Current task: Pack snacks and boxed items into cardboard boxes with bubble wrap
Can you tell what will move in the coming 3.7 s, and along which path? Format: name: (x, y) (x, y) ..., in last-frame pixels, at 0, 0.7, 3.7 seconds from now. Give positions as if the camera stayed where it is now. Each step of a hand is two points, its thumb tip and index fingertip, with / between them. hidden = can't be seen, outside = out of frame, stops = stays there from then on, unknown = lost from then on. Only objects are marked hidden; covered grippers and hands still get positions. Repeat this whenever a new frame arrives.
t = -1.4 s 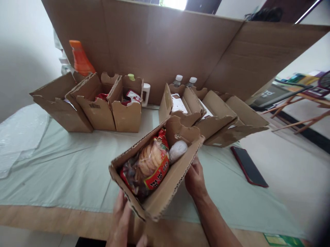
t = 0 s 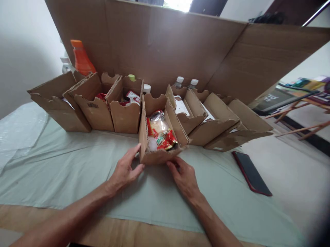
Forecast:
cardboard box with rice cracker bag: (161, 132) (155, 113) (156, 101)
cardboard box with maroon and white pouches: (127, 105) (127, 105) (158, 156)
left hand: (141, 163)/(142, 145) (148, 149)/(137, 130) (128, 163)/(128, 148)
right hand: (169, 162)/(167, 161) (167, 161)/(163, 160) (175, 188)/(178, 168)

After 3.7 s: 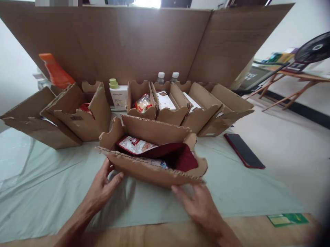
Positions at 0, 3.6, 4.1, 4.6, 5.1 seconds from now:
cardboard box with maroon and white pouches: (152, 154) (162, 135) stops
short bubble wrap sheet: hidden (47, 171) (129, 188) (148, 184) (156, 186)
left hand: (123, 168)/(122, 153) (66, 183)/(72, 184) (121, 211)/(127, 202) (129, 191)/(136, 183) (141, 190)/(144, 174)
right hand: (173, 182)/(173, 162) (157, 193)/(156, 176) (153, 183)/(156, 165) (176, 180)/(174, 169) (172, 188)/(174, 169)

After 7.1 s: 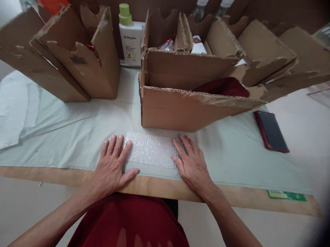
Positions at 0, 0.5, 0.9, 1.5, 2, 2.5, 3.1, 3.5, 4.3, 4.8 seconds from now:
short bubble wrap sheet: (154, 150) (155, 151) (159, 154) (162, 162) (129, 165) (124, 151) (123, 145) (123, 143) (125, 148) (122, 153)
left hand: (137, 168)/(131, 142) (132, 159)/(129, 137) (125, 152)/(125, 139) (129, 151)/(130, 146) (116, 126)/(118, 110) (104, 176)/(118, 161) (114, 162)/(113, 148) (116, 159)/(114, 145) (113, 160)/(114, 150) (111, 161)/(113, 150)
right hand: (174, 154)/(173, 141) (182, 154)/(182, 140) (189, 151)/(190, 139) (189, 155)/(188, 154) (150, 184)/(139, 169) (145, 174)/(134, 166) (137, 163)/(138, 155) (136, 165)/(127, 162) (134, 167)/(129, 161) (135, 161)/(131, 153)

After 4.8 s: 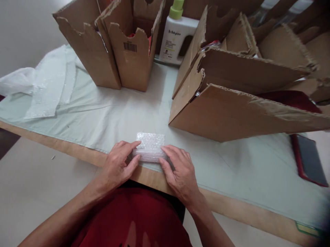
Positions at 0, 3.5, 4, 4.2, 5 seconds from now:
cardboard box with maroon and white pouches: (250, 99) (254, 105) (193, 124) (258, 77) (184, 110)
short bubble wrap sheet: (151, 148) hidden (165, 134) (165, 128) (164, 103)
left hand: (138, 153)/(141, 142) (211, 119)/(196, 88) (133, 132)/(129, 129) (184, 110)/(167, 83) (144, 110)/(134, 96)
right hand: (163, 158)/(160, 149) (282, 136)/(274, 117) (233, 156)/(239, 132) (273, 145)/(259, 142) (206, 151)/(220, 133)

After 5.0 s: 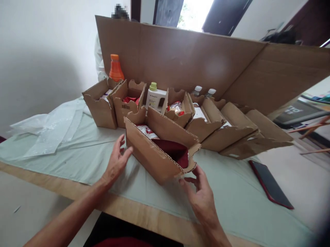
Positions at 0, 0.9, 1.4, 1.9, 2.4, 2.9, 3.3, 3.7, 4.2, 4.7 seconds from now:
cardboard box with maroon and white pouches: (160, 145) (160, 138) (151, 120) (152, 105) stops
cardboard box with red snack bags: (130, 102) (130, 102) (130, 102) (130, 102) (130, 102) (130, 102) (126, 105) (139, 159) (162, 170) (180, 139)
short bubble wrap sheet: (148, 139) (154, 144) (143, 117) (147, 104) stops
left hand: (133, 146)/(126, 135) (149, 170)/(143, 144) (137, 141)/(136, 137) (148, 147)/(146, 132) (152, 159)/(154, 147) (125, 187)/(134, 171) (116, 181)/(123, 171) (105, 171)/(98, 155) (129, 181)/(125, 179) (153, 153)/(152, 141)
right hand: (181, 177)/(189, 162) (166, 172)/(174, 157) (161, 159)/(160, 147) (161, 159)/(157, 156) (160, 159)/(156, 157) (148, 131)/(146, 119) (133, 112)/(130, 116) (167, 175)/(160, 170) unknown

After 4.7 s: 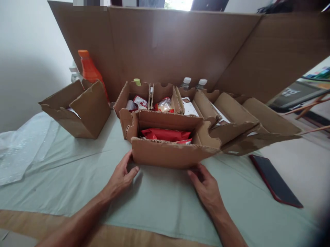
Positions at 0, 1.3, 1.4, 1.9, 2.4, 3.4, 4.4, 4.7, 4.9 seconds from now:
cardboard box with red snack bags: (170, 141) (177, 136) stops
long bubble wrap sheet: (21, 151) (21, 151) (21, 151) (15, 144) (40, 162) (146, 196) (151, 194) (152, 191) (145, 192)
left hand: (139, 162)/(138, 148) (106, 174)/(109, 158) (49, 177)/(53, 165) (12, 174)/(21, 171) (80, 170)/(82, 175) (96, 184)/(94, 181) (103, 184)/(111, 171) (101, 184)/(109, 172) (100, 183)/(97, 183)

